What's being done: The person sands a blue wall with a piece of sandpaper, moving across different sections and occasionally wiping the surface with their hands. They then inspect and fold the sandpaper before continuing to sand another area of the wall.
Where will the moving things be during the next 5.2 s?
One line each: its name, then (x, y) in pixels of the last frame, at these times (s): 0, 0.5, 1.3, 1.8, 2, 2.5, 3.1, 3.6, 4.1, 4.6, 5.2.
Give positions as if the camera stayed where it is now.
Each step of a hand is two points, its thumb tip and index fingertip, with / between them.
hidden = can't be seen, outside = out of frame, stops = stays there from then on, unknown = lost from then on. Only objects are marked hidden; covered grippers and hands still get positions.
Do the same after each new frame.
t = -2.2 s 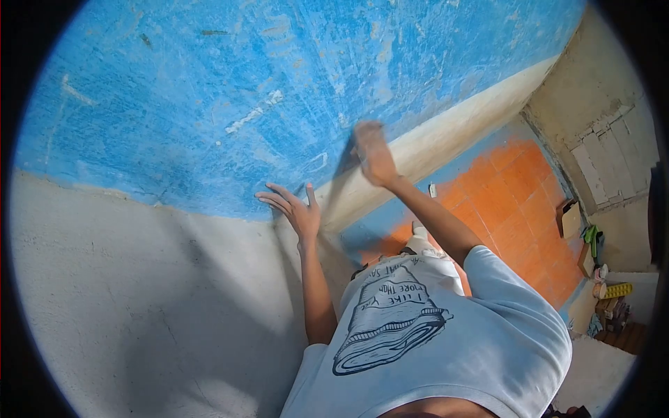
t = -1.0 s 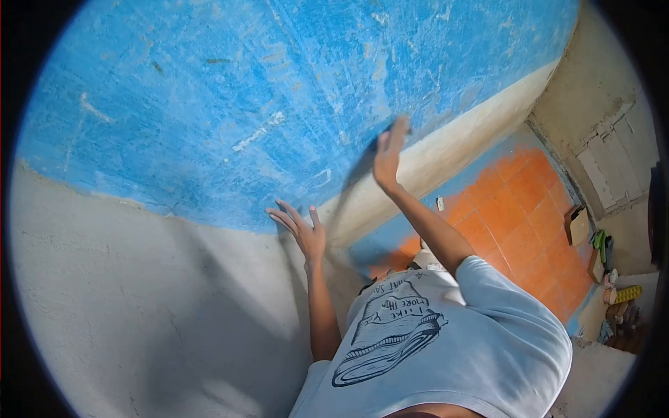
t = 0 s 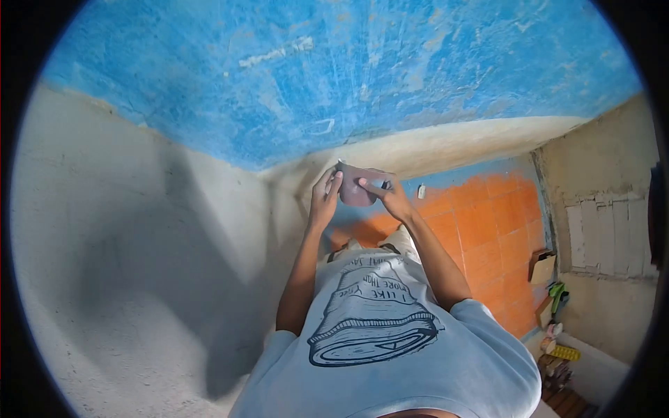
sheet of sandpaper: (358, 185) (380, 198) (461, 223) (482, 230) (443, 198) (406, 102) (428, 113) (401, 108) (359, 113) (365, 111) (397, 107)
left hand: (338, 175)/(337, 167) (362, 188)/(354, 182) (463, 222)/(455, 214) (487, 231)/(479, 223) (448, 202)/(441, 197) (437, 92)/(391, 96) (447, 106)/(413, 108) (427, 103)/(394, 105) (386, 95)/(354, 106) (396, 91)/(354, 104) (427, 106)/(388, 99)
right hand: (362, 182)/(356, 178) (405, 189)/(403, 186) (480, 209)/(484, 211) (505, 205)/(501, 206) (507, 177)/(498, 178) (509, 127)/(505, 113) (497, 101)/(506, 88) (491, 100)/(504, 89) (498, 100)/(507, 90) (478, 105)/(483, 95) (472, 102)/(477, 95)

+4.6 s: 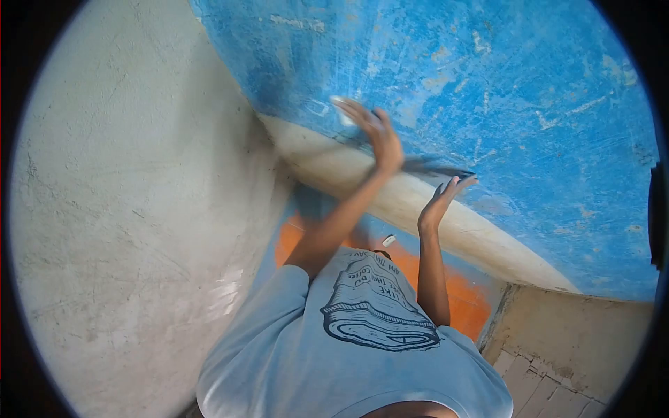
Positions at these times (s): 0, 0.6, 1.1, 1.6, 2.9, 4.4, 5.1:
sheet of sandpaper: (348, 112) (383, 131) (371, 121) (372, 122) (392, 130) (365, 123) (409, 144)
left hand: (383, 112)/(346, 103) (409, 146)/(381, 119) (395, 138)/(376, 110) (406, 136)/(376, 114) (423, 138)/(392, 119) (395, 128)/(365, 111) (439, 157)/(412, 135)
right hand: (460, 179)/(478, 179) (455, 173)/(473, 176) (459, 178)/(476, 181) (477, 180)/(491, 184) (477, 186)/(493, 189) (481, 191)/(490, 187) (474, 188)/(483, 188)

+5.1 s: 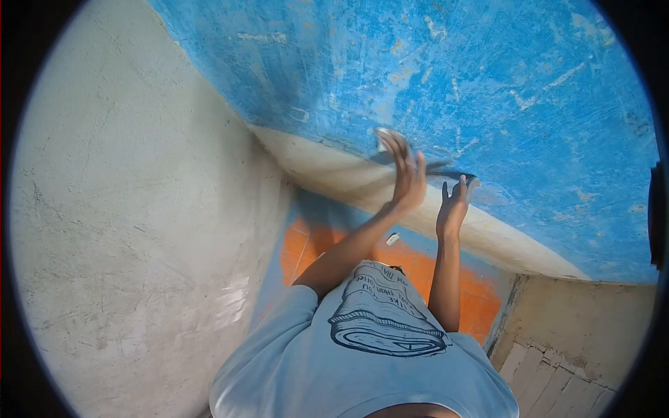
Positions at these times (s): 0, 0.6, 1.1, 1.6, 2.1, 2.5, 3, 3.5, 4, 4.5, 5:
sheet of sandpaper: (389, 141) (329, 117) (304, 112) (306, 108) (339, 111) (328, 113) (390, 135) (405, 141) (322, 122) (281, 106) (303, 105)
left hand: (420, 151)/(391, 132) (360, 119)/(334, 110) (333, 106)/(308, 105) (324, 102)/(306, 101) (365, 112)/(332, 102) (352, 108)/(325, 105) (412, 148)/(390, 131) (427, 146)/(394, 125) (342, 118)/(322, 111) (299, 95)/(275, 97) (337, 101)/(308, 93)

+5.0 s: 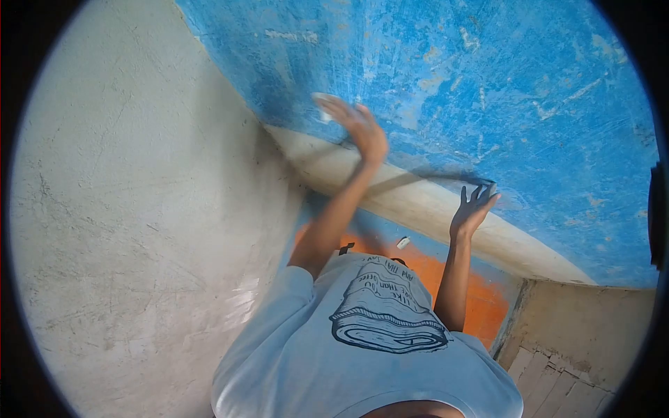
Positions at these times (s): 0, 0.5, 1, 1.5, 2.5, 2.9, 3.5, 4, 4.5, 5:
sheet of sandpaper: (327, 107) (405, 139) (367, 130) (360, 116) (339, 121) (290, 93) (371, 98) (436, 148) (486, 180) (507, 202)
left hand: (363, 103)/(333, 95) (438, 158)/(409, 132) (396, 133)/(368, 124) (396, 121)/(363, 107) (364, 129)/(342, 114) (313, 89)/(292, 82) (405, 123)/(379, 89) (460, 163)/(439, 133) (503, 198)/(487, 170) (513, 207)/(502, 184)
right hand: (500, 195)/(493, 185) (506, 196)/(508, 190) (500, 190)/(507, 189) (488, 181)/(500, 185) unknown

